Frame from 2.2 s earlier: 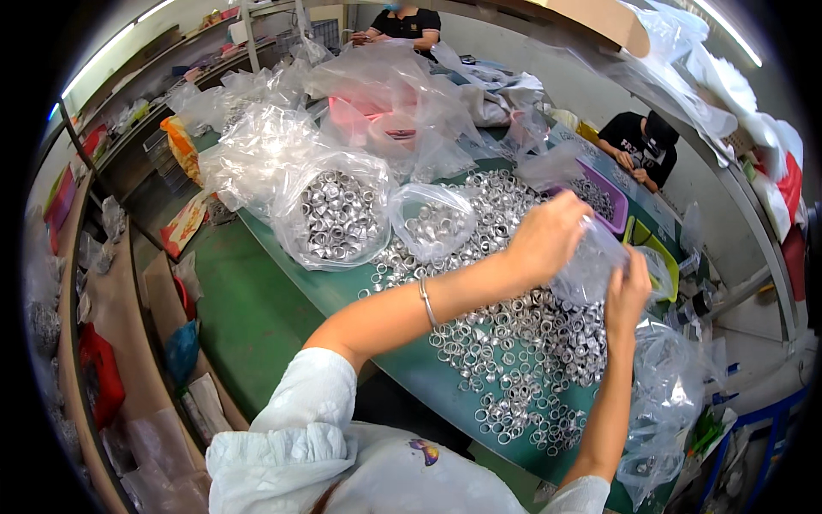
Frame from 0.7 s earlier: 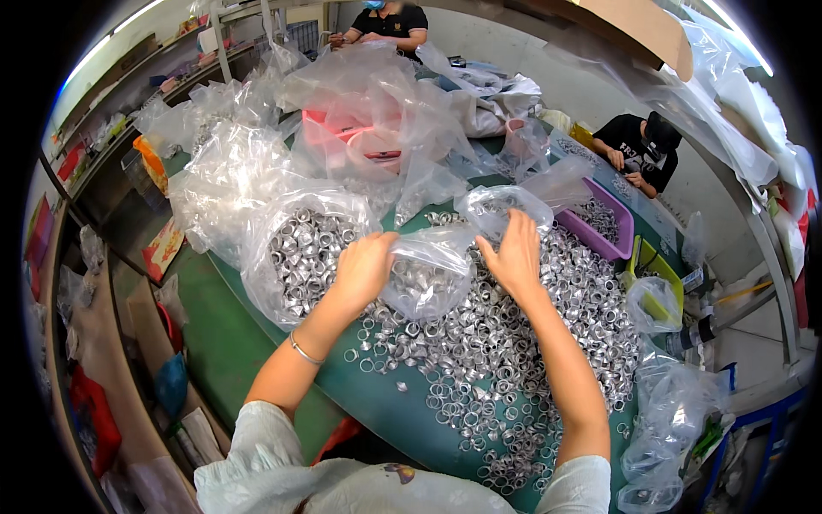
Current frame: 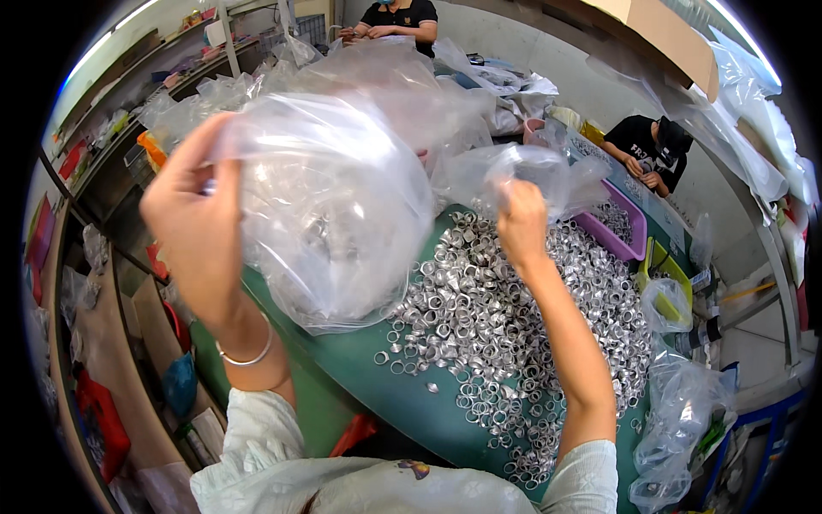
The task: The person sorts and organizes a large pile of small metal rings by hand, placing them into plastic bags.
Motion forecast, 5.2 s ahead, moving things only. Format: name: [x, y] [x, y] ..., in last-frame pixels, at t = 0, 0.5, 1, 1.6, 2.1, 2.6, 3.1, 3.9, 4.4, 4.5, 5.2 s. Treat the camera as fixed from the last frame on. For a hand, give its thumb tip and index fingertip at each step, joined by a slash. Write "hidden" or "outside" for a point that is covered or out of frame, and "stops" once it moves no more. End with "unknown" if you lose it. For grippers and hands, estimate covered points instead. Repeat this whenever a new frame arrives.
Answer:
small clear plastic bag with a few rings: [516, 180] [486, 217] [455, 254] stops
round-rimmed clear plastic bag of rings: [331, 206] [484, 237] [571, 240] [536, 230] stops
handful of silver rings: hidden hidden hidden [485, 347] [507, 421] [514, 445] [517, 445] [514, 436] [513, 430] [515, 442] hidden
left hand: [234, 144]/[231, 120] [428, 167]/[440, 135] [559, 207]/[569, 182] [491, 324]/[511, 333] [516, 433]/[534, 405] [507, 451]/[550, 416] [505, 453]/[539, 430] [507, 429]/[514, 423] [528, 441]/[539, 428] [532, 458]/[547, 437] [524, 459]/[537, 444]
right hand: [500, 201]/[487, 184] [466, 309]/[473, 263] [588, 227]/[596, 216] [565, 312]/[574, 290] [504, 440]/[515, 426] [513, 452]/[519, 440] [520, 453]/[522, 444] [537, 441]/[540, 431] [558, 443]/[551, 444] [550, 447]/[543, 447] [533, 447]/[525, 443]

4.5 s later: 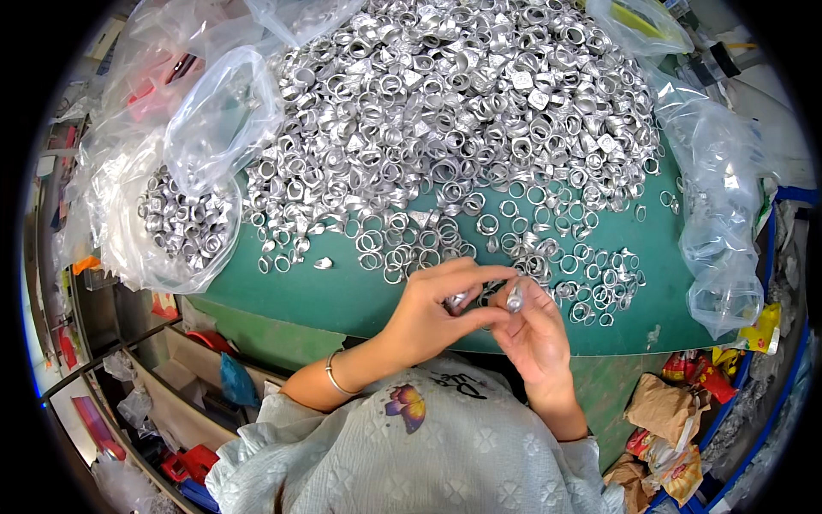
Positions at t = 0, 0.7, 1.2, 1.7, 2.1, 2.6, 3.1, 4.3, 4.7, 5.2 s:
round-rimmed clear plastic bag of rings: [303, 15] [303, 15] [303, 15] [303, 15] [303, 15] outside outside outside stops
handful of silver rings: [456, 301] hidden hidden [384, 293] hidden hidden hidden hidden hidden hidden
silver signet ring: hidden hidden hidden hidden hidden hidden hidden hidden [241, 141] [250, 176]
left hand: [499, 316]/[509, 275] [486, 319]/[498, 290] [419, 282]/[426, 270] [410, 286]/[416, 277] [338, 243]/[348, 223] [324, 201]/[336, 178] [296, 258]/[301, 241] [312, 272]/[310, 253] stops
right hand: [528, 284]/[515, 289] [498, 293]/[485, 289] [494, 277]/[488, 258] [474, 223]/[453, 201] [305, 34]/[321, 9] [294, 45]/[326, 21] outside [254, 105]/[257, 97] [243, 116]/[240, 146] [251, 157]/[256, 183]

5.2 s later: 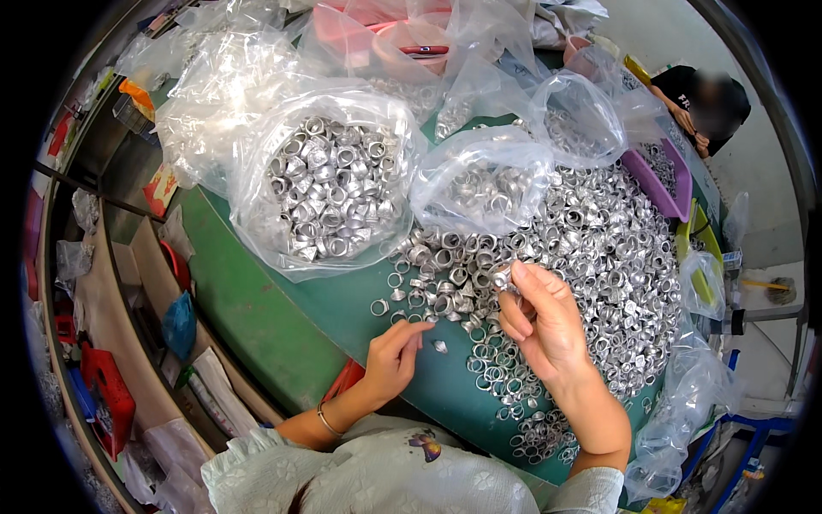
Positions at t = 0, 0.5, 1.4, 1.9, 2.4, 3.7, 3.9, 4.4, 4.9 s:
handful of silver rings: hidden [422, 356] [436, 386] [411, 339] hidden hidden [446, 373] [455, 410] [445, 386]
silver signet ring: [505, 276] [506, 337] [508, 379] [478, 298] hidden hidden hidden hidden hidden
silver signet ring: hidden [475, 331] [492, 371] [475, 287] hidden hidden hidden hidden hidden
silver ring: hidden hidden hidden hidden hidden [463, 356] [473, 372] [487, 399] [477, 387]
silver ring: hidden hidden hidden hidden hidden hidden [492, 384] [496, 408] [496, 403]
left hand: [416, 336]/[429, 322] [460, 345]/[464, 335] [476, 382]/[484, 371] [442, 315]/[443, 284] [453, 359]/[465, 354] [458, 368]/[460, 362] [463, 377]/[466, 373] [478, 392]/[488, 405] [472, 383]/[474, 388]
right hand: [518, 265]/[506, 286] [512, 326]/[496, 317] [517, 366]/[498, 358] [484, 275]/[472, 289] [537, 367]/[540, 355] [492, 381]/[502, 374] [498, 387]/[504, 381] [491, 404]/[503, 393] [499, 403]/[502, 392]

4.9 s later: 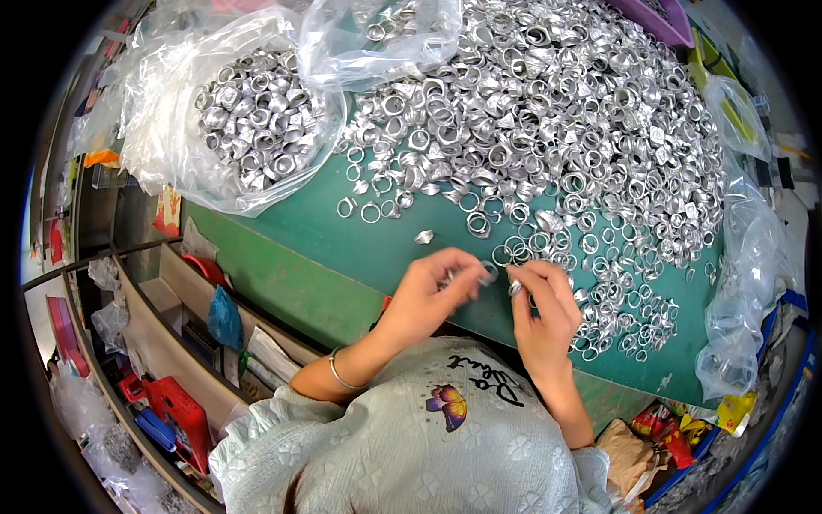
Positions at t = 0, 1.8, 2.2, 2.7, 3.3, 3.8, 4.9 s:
handful of silver rings: [446, 279] [468, 304] [468, 306] [461, 313] [461, 313] [467, 323] hidden
silver ring: [487, 272] [521, 297] [518, 295] [518, 310] [521, 315] [514, 302] hidden
silver ring: [515, 288] [532, 307] [528, 312] [528, 321] [531, 319] [522, 308] hidden
left hand: [477, 268]/[484, 274] [510, 309]/[515, 303] [506, 310]/[512, 300] [502, 320]/[510, 308] [506, 322]/[518, 305] [505, 322]/[508, 301] [517, 234]/[523, 219]
right hand: [521, 288]/[518, 271] [527, 304]/[525, 294] [528, 304]/[524, 297] [528, 312]/[529, 295] [526, 311]/[521, 293] [515, 306]/[514, 296] [577, 269]/[590, 251]

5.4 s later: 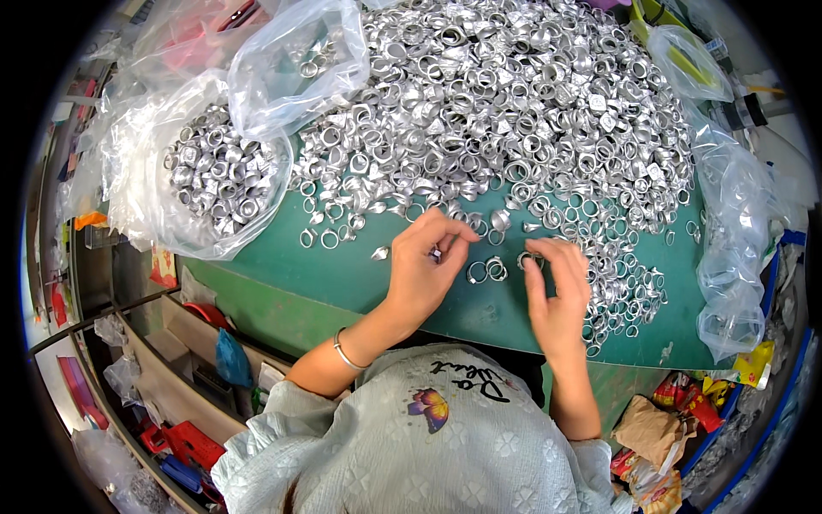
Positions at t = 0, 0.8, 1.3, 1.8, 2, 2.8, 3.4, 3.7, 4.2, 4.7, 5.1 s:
handful of silver rings: [435, 254] [449, 280] [460, 295] [477, 302] [480, 311] [499, 343] [488, 317] hidden hidden hidden hidden
silver ring: [528, 261] [504, 278] [508, 302] [530, 309] [531, 305] [516, 316] hidden hidden hidden hidden hidden
left hand: [462, 240]/[467, 232] [492, 299]/[505, 255] [502, 319]/[512, 290] [508, 326]/[521, 261] [497, 325]/[521, 251] [508, 323]/[528, 307] [509, 299]/[524, 288] [525, 292]/[543, 278] [565, 287]/[584, 271] [555, 296]/[570, 285] [556, 272]/[571, 260]
right hand: [532, 263]/[537, 246] [503, 263]/[487, 275] [512, 295]/[484, 300] [550, 287]/[520, 285] [551, 290]/[529, 282] [514, 319]/[518, 304] [551, 304]/[556, 271] [558, 319]/[616, 284] [639, 271]/[650, 252] [592, 298]/[608, 284] [591, 279]/[616, 257]

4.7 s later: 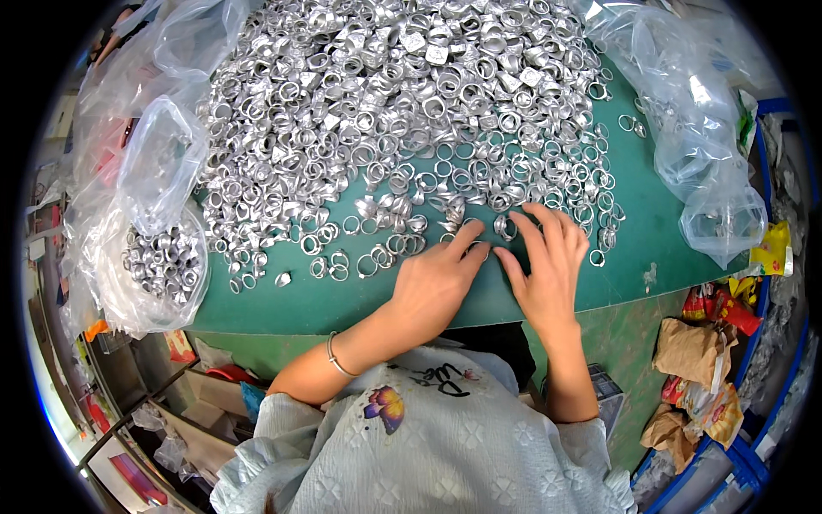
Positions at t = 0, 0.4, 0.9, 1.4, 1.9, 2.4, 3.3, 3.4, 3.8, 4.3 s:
handful of silver rings: hidden hidden hidden hidden [417, 236] [433, 286] hidden hidden hidden hidden
silver ring: hidden hidden hidden hidden [487, 211] [482, 276] hidden hidden hidden hidden
left hand: [465, 261]/[478, 243] [452, 236]/[462, 217] [401, 278]/[421, 258] [456, 231]/[465, 213] [442, 222]/[447, 209] [478, 293]/[485, 263] [458, 447]/[489, 447] outside outside [497, 427]/[509, 399]
right hand: [515, 248]/[524, 226] [502, 228]/[518, 192] [537, 257]/[533, 241] [525, 224]/[530, 214] [499, 227]/[497, 215] [484, 288]/[483, 277] [542, 256]/[521, 243] [529, 240]/[512, 232] [497, 231]/[492, 212] [500, 239]/[490, 216]

